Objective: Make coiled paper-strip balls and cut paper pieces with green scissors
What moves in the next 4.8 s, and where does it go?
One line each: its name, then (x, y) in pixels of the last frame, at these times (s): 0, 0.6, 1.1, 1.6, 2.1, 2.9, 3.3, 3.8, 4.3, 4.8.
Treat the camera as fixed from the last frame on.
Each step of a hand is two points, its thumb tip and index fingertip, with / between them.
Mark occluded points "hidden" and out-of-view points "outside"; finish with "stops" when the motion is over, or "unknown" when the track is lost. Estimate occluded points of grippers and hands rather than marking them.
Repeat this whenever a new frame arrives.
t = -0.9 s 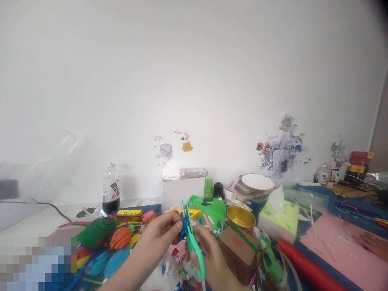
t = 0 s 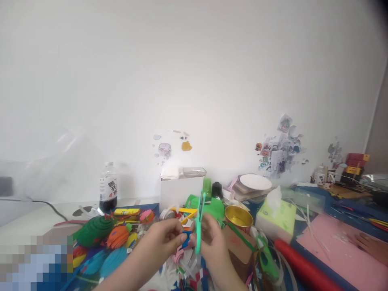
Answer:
green scissors: (199, 222) (200, 217) (187, 244) (187, 245) (189, 245) (185, 244) (192, 233) (187, 240) (188, 240) (185, 241)
small blue paper piece: (186, 238) (189, 227) (176, 219) (178, 223) (181, 225) (178, 224) (180, 211) (176, 214) (179, 215) (174, 210)
left hand: (187, 234)/(178, 243) (190, 230)/(191, 234) (173, 220)/(172, 228) (175, 222)/(174, 233) (176, 225)/(178, 235) (175, 223)/(172, 234) (175, 218)/(172, 223) (178, 219)/(172, 236) (179, 221)/(168, 236) (178, 216)/(170, 232)
right hand: (186, 237)/(195, 215) (190, 226)/(197, 215) (180, 257)/(179, 237) (181, 260)/(177, 240) (185, 259)/(177, 238) (179, 258)/(175, 240) (186, 240)/(184, 233) (178, 253)/(178, 239) (184, 254)/(179, 244) (178, 254)/(177, 243)

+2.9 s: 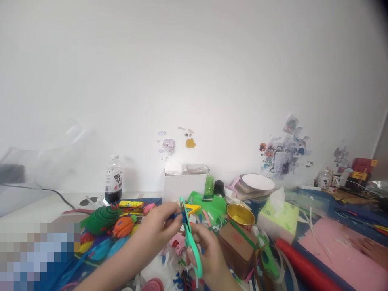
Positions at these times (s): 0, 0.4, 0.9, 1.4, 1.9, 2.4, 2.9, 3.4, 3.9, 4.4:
green scissors: (190, 236) (196, 226) (191, 232) (192, 232) (189, 234) (188, 237) (190, 234) (192, 234) stops
small blue paper piece: (183, 217) (185, 205) (182, 207) (184, 208) (179, 203) (179, 206) (183, 201) (186, 206) stops
left hand: (180, 215)/(177, 226) (181, 210)/(177, 215) (183, 212)/(177, 228) (184, 214)/(173, 227) (183, 209)/(176, 224) (181, 210)/(177, 224) (183, 212)/(176, 226) (187, 215)/(181, 229) (187, 213)/(179, 227) (185, 217)/(177, 230)
right hand: (184, 249)/(179, 232) (191, 232)/(188, 226) (183, 243)/(183, 231) (189, 245)/(184, 236) (183, 244)/(181, 235) (179, 248)/(180, 235) (182, 247)/(181, 235) (185, 244)/(181, 233) (186, 239)/(183, 236) (188, 243)/(183, 225)

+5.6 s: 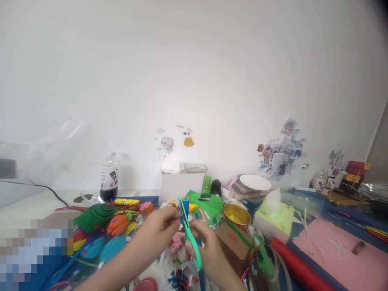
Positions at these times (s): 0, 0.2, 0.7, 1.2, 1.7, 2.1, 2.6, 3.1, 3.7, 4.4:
green scissors: (189, 232) (189, 231) (187, 234) (189, 234) (188, 234) (188, 230) (197, 220) (201, 214) (198, 218) (196, 219)
small blue paper piece: (185, 208) (185, 207) (189, 213) (190, 215) (190, 216) hidden hidden hidden hidden hidden
left hand: (181, 220)/(175, 229) (180, 216)/(175, 226) (179, 214)/(175, 225) (181, 215)/(178, 226) (181, 216)/(176, 227) (179, 212)/(174, 223) (183, 230)/(181, 240) (187, 225)/(184, 235) (185, 220)/(182, 235) (189, 222)/(187, 231)
right hand: (182, 244)/(180, 235) (181, 242)/(181, 231) (179, 245)/(181, 232) (181, 244)/(179, 237) (182, 245)/(185, 245) (178, 240)/(181, 232) (184, 233)/(190, 215) (187, 225)/(196, 211) (183, 231)/(192, 214) (184, 230)/(191, 214)

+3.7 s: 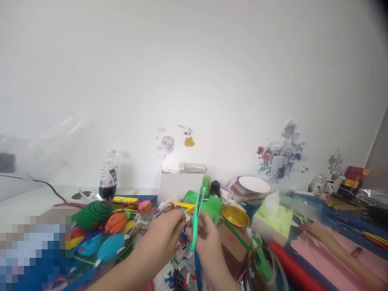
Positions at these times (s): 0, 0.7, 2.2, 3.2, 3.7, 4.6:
green scissors: (197, 218) (194, 219) (186, 236) (188, 234) (189, 238) (186, 241)
left hand: (184, 219)/(180, 234) (188, 222)/(186, 231) (179, 213)/(175, 223) (187, 216)/(186, 223) (184, 219)/(187, 223) (181, 226)/(183, 229)
right hand: (181, 231)/(191, 214) (182, 230)/(190, 214) (179, 248)/(178, 240) (182, 245)/(180, 234) (191, 254)/(175, 238) (180, 260)/(176, 245)

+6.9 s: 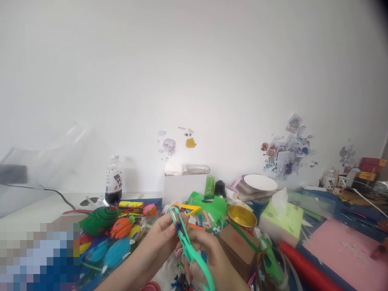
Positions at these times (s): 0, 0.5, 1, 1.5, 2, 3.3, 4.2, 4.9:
green scissors: (189, 247) (189, 247) (188, 246) (190, 245) (188, 245) (188, 245) (189, 241) (197, 233)
left hand: (177, 223)/(182, 234) (181, 226)/(185, 238) (180, 227)/(184, 237) (182, 226)/(186, 229) (180, 224)/(186, 231) (181, 223)/(186, 235) (179, 214)/(185, 229) (185, 220)/(189, 214)
right hand: (185, 270)/(176, 249) (183, 267)/(178, 249) (188, 270)/(179, 251) (183, 263)/(180, 244) (183, 267)/(179, 247) (184, 268)/(178, 246) (192, 256)/(178, 248) unknown

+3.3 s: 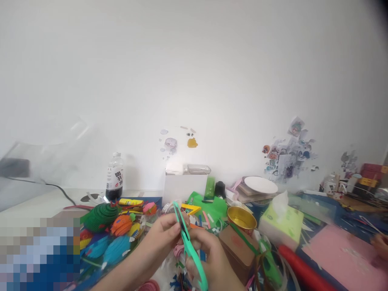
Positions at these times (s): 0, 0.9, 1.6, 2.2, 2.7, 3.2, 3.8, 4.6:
green scissors: (189, 244) (190, 240) (197, 233) (202, 229) (208, 221) (204, 249) hidden hidden
left hand: (183, 222)/(186, 234) (180, 213)/(186, 229) (186, 219)/(190, 214) (190, 218)/(190, 234) (184, 214)/(182, 214) (155, 227)/(153, 223) (127, 225)/(128, 229) (139, 240)/(143, 234)
right hand: (184, 267)/(179, 245) (193, 256)/(178, 247) unknown

